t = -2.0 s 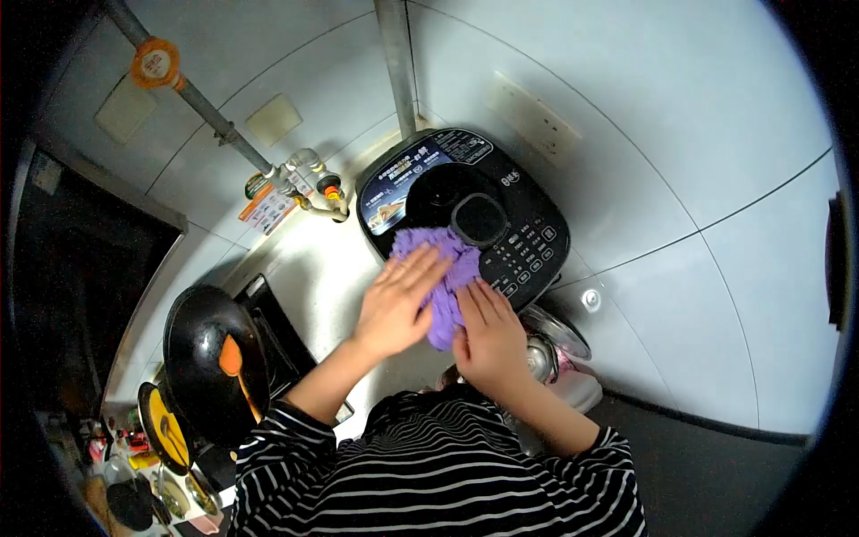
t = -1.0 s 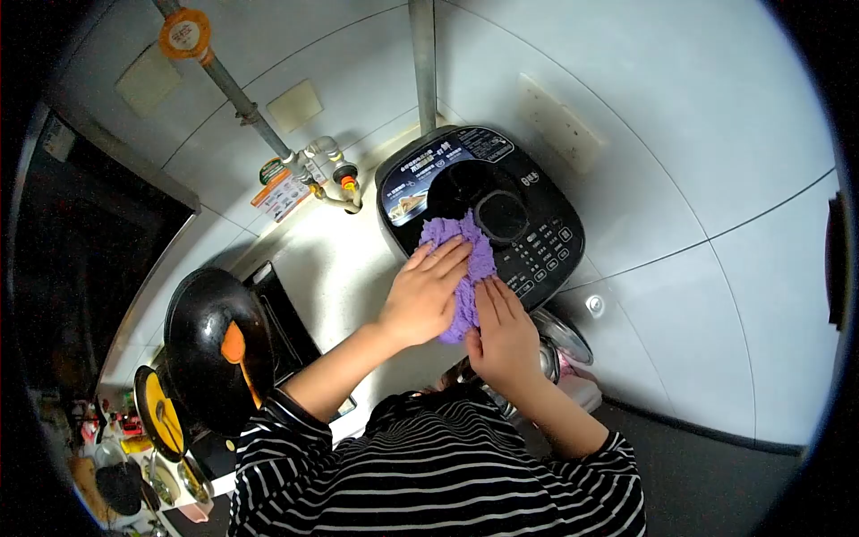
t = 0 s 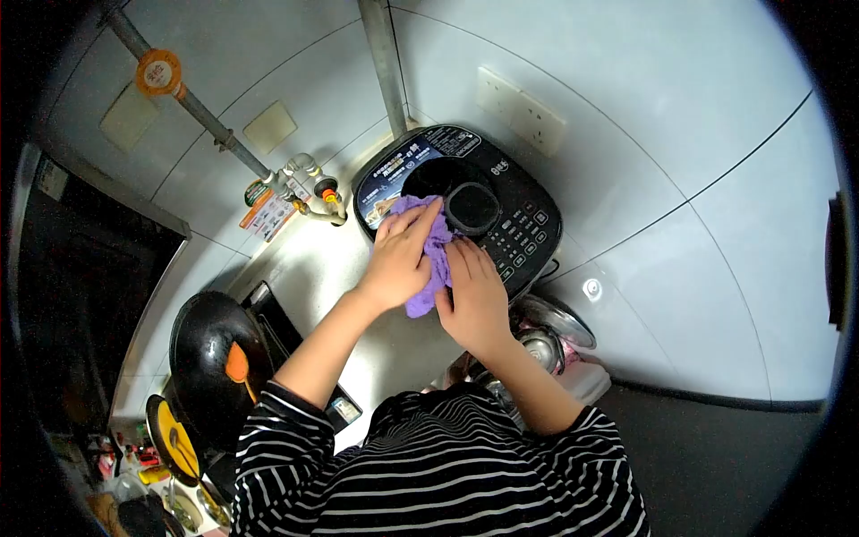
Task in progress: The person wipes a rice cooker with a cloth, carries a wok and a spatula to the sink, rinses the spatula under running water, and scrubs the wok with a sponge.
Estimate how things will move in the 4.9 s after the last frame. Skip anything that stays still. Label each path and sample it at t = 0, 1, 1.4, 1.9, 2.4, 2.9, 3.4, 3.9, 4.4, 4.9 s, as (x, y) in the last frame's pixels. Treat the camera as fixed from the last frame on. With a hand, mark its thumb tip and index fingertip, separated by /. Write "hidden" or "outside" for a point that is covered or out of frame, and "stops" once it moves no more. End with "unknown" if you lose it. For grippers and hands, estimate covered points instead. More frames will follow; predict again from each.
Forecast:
purple cloth: (429, 250) (496, 290) (422, 271) (407, 301) (356, 226) (371, 265) (344, 238) (385, 282) (379, 273) (368, 265)
left hand: (421, 256)/(434, 201) (483, 323)/(494, 272) (419, 276)/(402, 233) (442, 311)/(428, 282) (379, 227)/(358, 205) (418, 285)/(411, 261) (366, 221)/(347, 203) (408, 263)/(396, 248) (394, 254)/(386, 245) (376, 239)/(366, 228)
right hand: (442, 287)/(452, 246) (511, 316)/(517, 270) (438, 321)/(449, 267) (430, 336)/(410, 294) (380, 268)/(353, 225) (375, 302)/(359, 267) (362, 275)/(343, 247) (397, 343)/(381, 316) (382, 312)/(389, 285) (382, 310)/(389, 287)

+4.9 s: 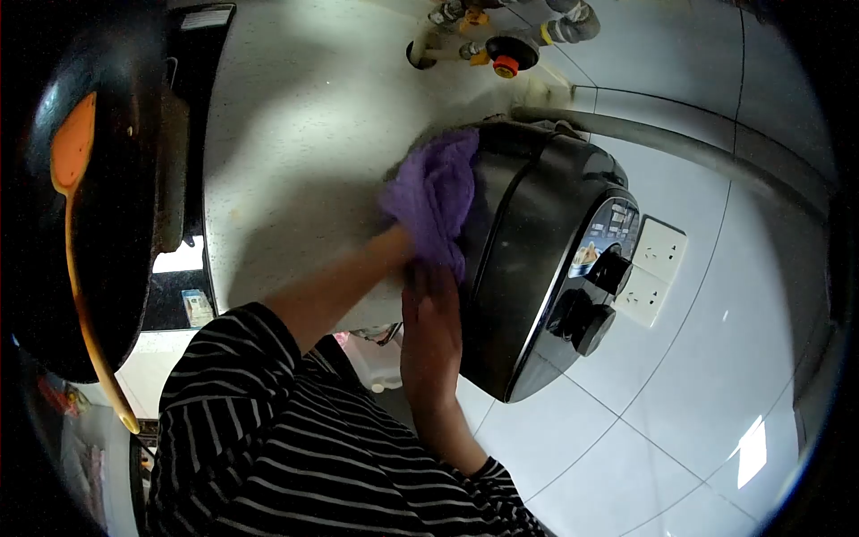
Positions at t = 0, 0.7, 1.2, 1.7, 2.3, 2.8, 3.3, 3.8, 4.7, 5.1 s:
purple cloth: (434, 199) (442, 303) (406, 267) (489, 333) (495, 356) (508, 318) (497, 353) (515, 232) (415, 214) (416, 315)
left hand: (473, 180)/(474, 147) (466, 302)/(468, 263) (450, 262)/(447, 222) (520, 351)/(534, 306) (536, 378)/(564, 334) (547, 321)/(574, 282) (518, 314)/(565, 329) (554, 222)/(575, 172) (441, 202)/(443, 172) (453, 317)/(458, 282)
right hand: (418, 301)/(437, 264) (412, 383)/(438, 359) (404, 349)/(424, 314) (452, 409)/(467, 375) (462, 423)/(474, 382) (466, 412)/(470, 369) (464, 408)/(455, 375) (507, 374)/(493, 331) (445, 325)/(439, 278) (425, 390)/(440, 362)

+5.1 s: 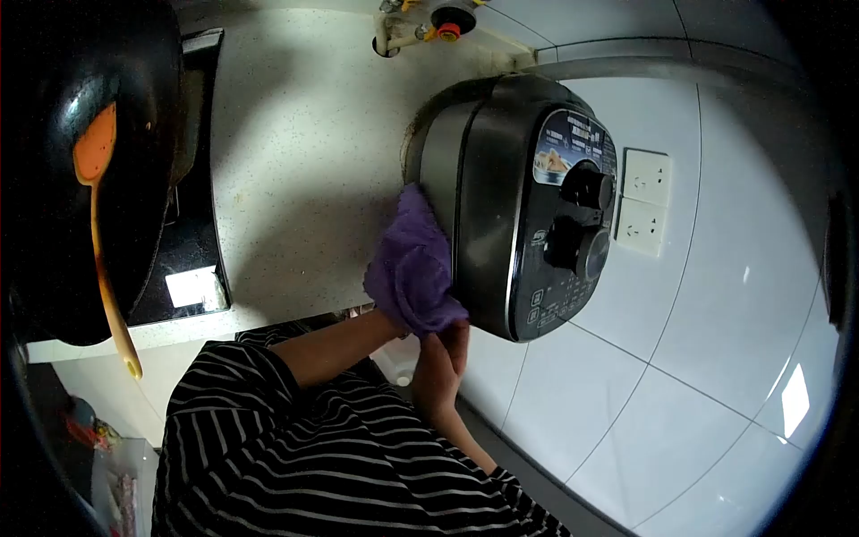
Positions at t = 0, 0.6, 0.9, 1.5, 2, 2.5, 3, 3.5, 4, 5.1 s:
purple cloth: (413, 266) (427, 246) (500, 314) (527, 320) (561, 331) (512, 336) (520, 302) (537, 334) (468, 291) (459, 317)
left hand: (452, 267)/(452, 235) (473, 266)/(480, 224) (518, 342)/(547, 301) (513, 347)/(532, 315) (525, 352)/(551, 338) (487, 368)/(495, 368) (498, 346)/(518, 341) (477, 372)/(505, 375) (463, 345)/(489, 329) (453, 359)/(466, 360)
right hand: (430, 337)/(441, 307) (429, 325)/(453, 287) (487, 361)/(535, 354) (557, 338)/(555, 337) (573, 322)/(593, 318) (520, 322)/(530, 312) (530, 274)/(537, 261) (552, 324)/(568, 318) (476, 250)/(480, 238) (474, 280)/(465, 269)

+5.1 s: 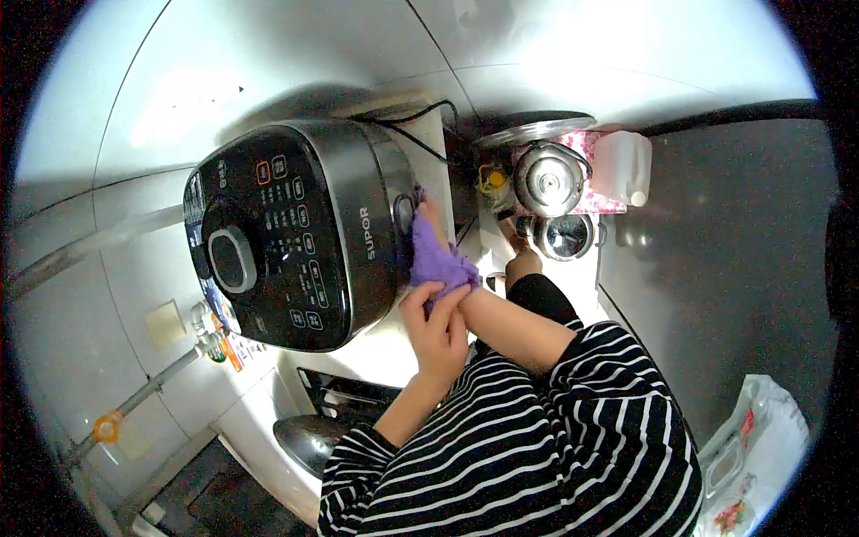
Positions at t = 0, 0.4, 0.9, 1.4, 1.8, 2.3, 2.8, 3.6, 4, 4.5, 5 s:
purple cloth: (435, 258) (394, 216) (440, 227) (418, 320) (402, 283) (401, 298) (407, 298) (407, 296) (407, 216) (344, 223) (324, 222)
left hand: (455, 312)/(462, 293) (441, 297)/(445, 279) (465, 282)/(471, 269) (454, 382)/(462, 375) (434, 371)/(441, 363) (454, 374)/(464, 368) (444, 376)/(456, 376) (460, 379)/(474, 376) (443, 326)/(456, 317) (421, 324)/(431, 318) (372, 327)/(379, 322)
right hand: (411, 208)/(420, 191) (345, 170)/(338, 121) (418, 201)/(415, 192) (388, 273)/(402, 246) (355, 279)/(371, 213) (369, 262)/(385, 203) (382, 273)/(401, 216) (377, 263)/(397, 207) (354, 175)/(363, 119) (285, 192)/(258, 144) (293, 180)/(257, 141)

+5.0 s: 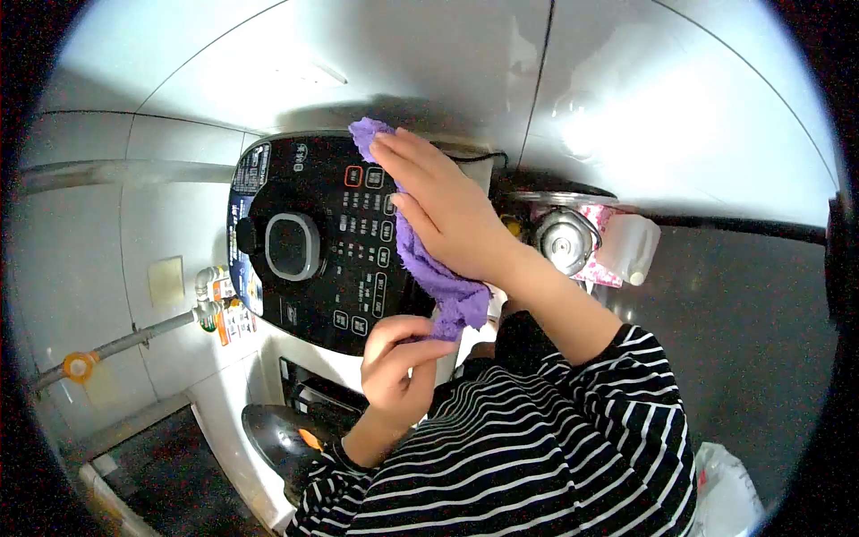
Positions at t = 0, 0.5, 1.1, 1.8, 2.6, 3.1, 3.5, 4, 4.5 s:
purple cloth: (421, 244) (403, 215) (393, 211) (400, 238) (280, 262) (273, 199) (249, 199) (229, 219) (217, 237)
left hand: (430, 343)/(446, 341) (404, 305)/(419, 298) (403, 310)/(415, 301) (393, 320)/(403, 311) (303, 348)/(307, 349) (274, 284)/(270, 267) (253, 255)/(247, 237) (234, 270)/(223, 256) (231, 285)/(222, 275)
right hand: (398, 197)/(377, 149) (340, 151)/(322, 136) (325, 145)/(311, 135) (325, 150)/(309, 139) (256, 203)/(243, 149) (247, 172)/(246, 151) (225, 186)/(220, 179) (215, 220)/(219, 214) (206, 225)/(204, 221)

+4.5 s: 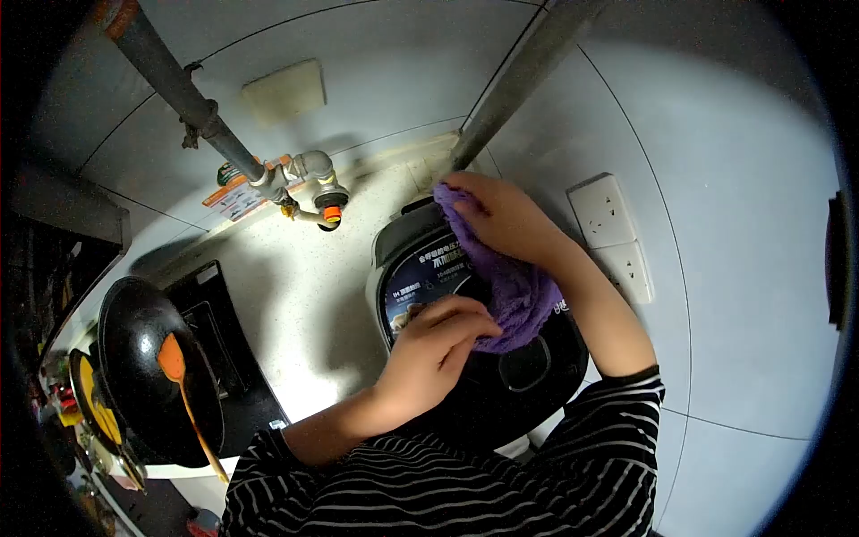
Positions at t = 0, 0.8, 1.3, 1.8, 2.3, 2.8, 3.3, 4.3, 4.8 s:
purple cloth: (503, 279) (456, 266) (437, 273) (437, 274) (455, 268) (480, 261) (494, 267) (450, 275) (445, 285)
left hand: (473, 336)/(493, 332) (443, 242)/(440, 220) (398, 272)/(391, 245) (406, 264)/(398, 236) (443, 241)/(443, 216) (460, 227)/(456, 218) (510, 221)/(514, 207) (416, 283)/(404, 245) (391, 299)/(389, 257)
right hand: (460, 202)/(450, 184) (484, 258)/(481, 222) (474, 264)/(470, 227) (476, 265)/(475, 227) (482, 269)/(482, 232) (518, 245)/(522, 213) (541, 236)/(547, 209) (495, 273)/(489, 233) (497, 273)/(492, 236)

